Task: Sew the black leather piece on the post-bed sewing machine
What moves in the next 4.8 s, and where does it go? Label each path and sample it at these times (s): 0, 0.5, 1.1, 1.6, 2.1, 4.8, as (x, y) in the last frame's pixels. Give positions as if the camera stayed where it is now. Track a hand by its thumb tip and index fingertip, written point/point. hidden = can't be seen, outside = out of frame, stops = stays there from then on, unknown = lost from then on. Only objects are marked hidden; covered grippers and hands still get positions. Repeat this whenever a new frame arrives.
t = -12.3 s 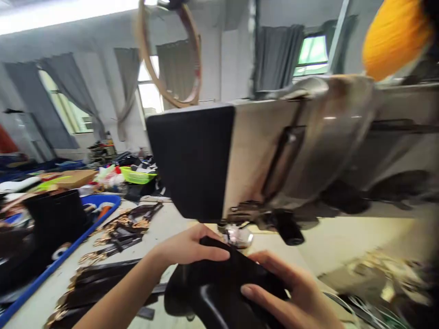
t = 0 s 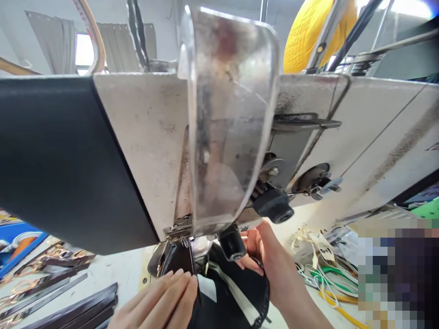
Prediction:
black leather piece: (219, 292) (206, 293) (194, 299) (190, 295) (189, 297) hidden
right hand: (245, 215)/(242, 262) (225, 293)/(221, 312) (186, 272)/(188, 273) (189, 267)/(190, 269) (194, 257)/(194, 271) unknown

